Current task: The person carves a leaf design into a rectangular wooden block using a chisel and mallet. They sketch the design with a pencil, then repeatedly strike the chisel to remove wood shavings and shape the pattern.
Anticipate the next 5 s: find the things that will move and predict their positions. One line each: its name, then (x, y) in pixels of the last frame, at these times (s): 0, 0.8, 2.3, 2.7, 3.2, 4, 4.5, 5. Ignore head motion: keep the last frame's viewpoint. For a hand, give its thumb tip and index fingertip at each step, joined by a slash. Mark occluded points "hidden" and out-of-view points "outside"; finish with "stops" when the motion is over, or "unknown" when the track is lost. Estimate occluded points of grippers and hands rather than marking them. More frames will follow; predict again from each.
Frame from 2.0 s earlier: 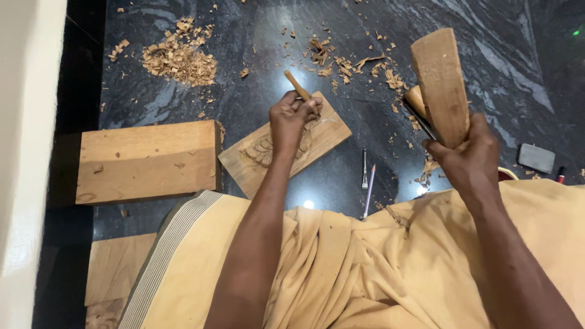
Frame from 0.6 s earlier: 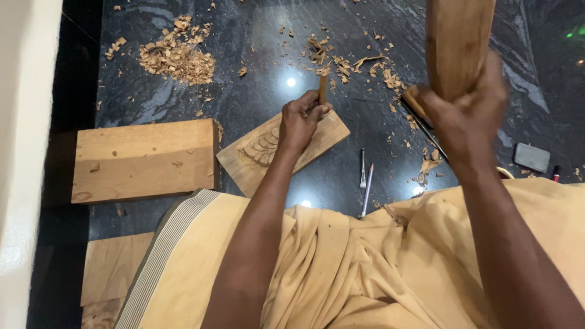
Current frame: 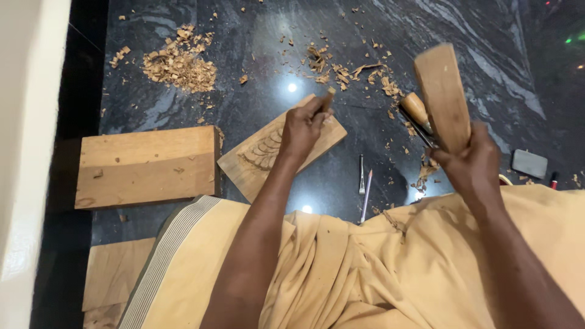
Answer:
small wooden-handled chisel: (327, 103) (317, 95) (317, 98) (307, 87) (313, 92) (318, 92) (325, 92) (314, 86)
wooden club mallet: (444, 99) (411, 128) (464, 103) (462, 105) (454, 106) (449, 98) (368, 53) (470, 97)
right hand: (430, 153)/(459, 129) (400, 169)/(410, 155) (432, 147)/(457, 131) (427, 143)/(445, 135) (421, 144)/(435, 134) (417, 142)/(437, 130) (399, 93)/(407, 69) (437, 145)/(459, 133)

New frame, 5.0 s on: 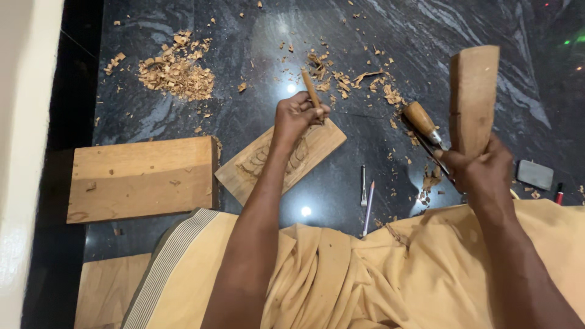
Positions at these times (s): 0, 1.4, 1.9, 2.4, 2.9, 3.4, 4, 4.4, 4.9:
small wooden-handled chisel: (313, 93) (329, 96) (278, 101) (277, 117) (337, 113) (347, 122) (351, 125) (354, 129) (359, 134)
wooden club mallet: (473, 104) (396, 50) (390, 116) (372, 136) (465, 155) (452, 150) (451, 149) (525, 92) (458, 139)
wooden block with leaf carving: (281, 156) (281, 156) (281, 156) (281, 173) (286, 179) stops
left hand: (320, 109)/(322, 99) (330, 113)/(332, 105) (283, 112)/(285, 111) (285, 130)/(288, 126) (344, 135)/(345, 127) (346, 140)/(352, 134) (345, 145)/(352, 140) (348, 149)/(356, 142) (351, 147)/(358, 146)
right hand: (440, 153)/(462, 140) (402, 107)/(419, 76) (377, 162)/(385, 144) (362, 183)/(371, 163) (441, 198)/(446, 176) (431, 191)/(438, 173) (430, 193)/(439, 172) (459, 140)/(500, 124) (431, 185)/(455, 164)

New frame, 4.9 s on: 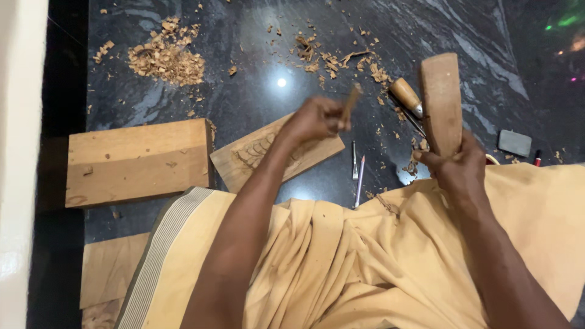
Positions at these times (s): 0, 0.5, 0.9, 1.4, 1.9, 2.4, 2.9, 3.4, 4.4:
small wooden-handled chisel: (348, 107) (330, 93) (334, 95) (349, 103) (326, 87) (330, 94) (342, 107) (296, 63) (306, 115)
wooden club mallet: (442, 108) (454, 108) (449, 109) (478, 52) (454, 92) (445, 91) (381, 88) (431, 113) (405, 109)
left hand: (341, 120)/(348, 119) (332, 112)/(338, 106) (334, 113)/(340, 109) (341, 121)/(349, 115) (330, 105)/(336, 99) (330, 113)/(336, 107) (335, 122)/(341, 119) (311, 77)/(313, 68) (314, 119)/(317, 114)
right hand: (417, 153)/(439, 133) (420, 147)/(436, 134) (417, 146)/(431, 134) (438, 102)/(463, 78) (419, 133)/(436, 122) (412, 133)/(426, 123) (413, 129)/(420, 100) (412, 154)/(423, 142) (391, 152)/(401, 138)

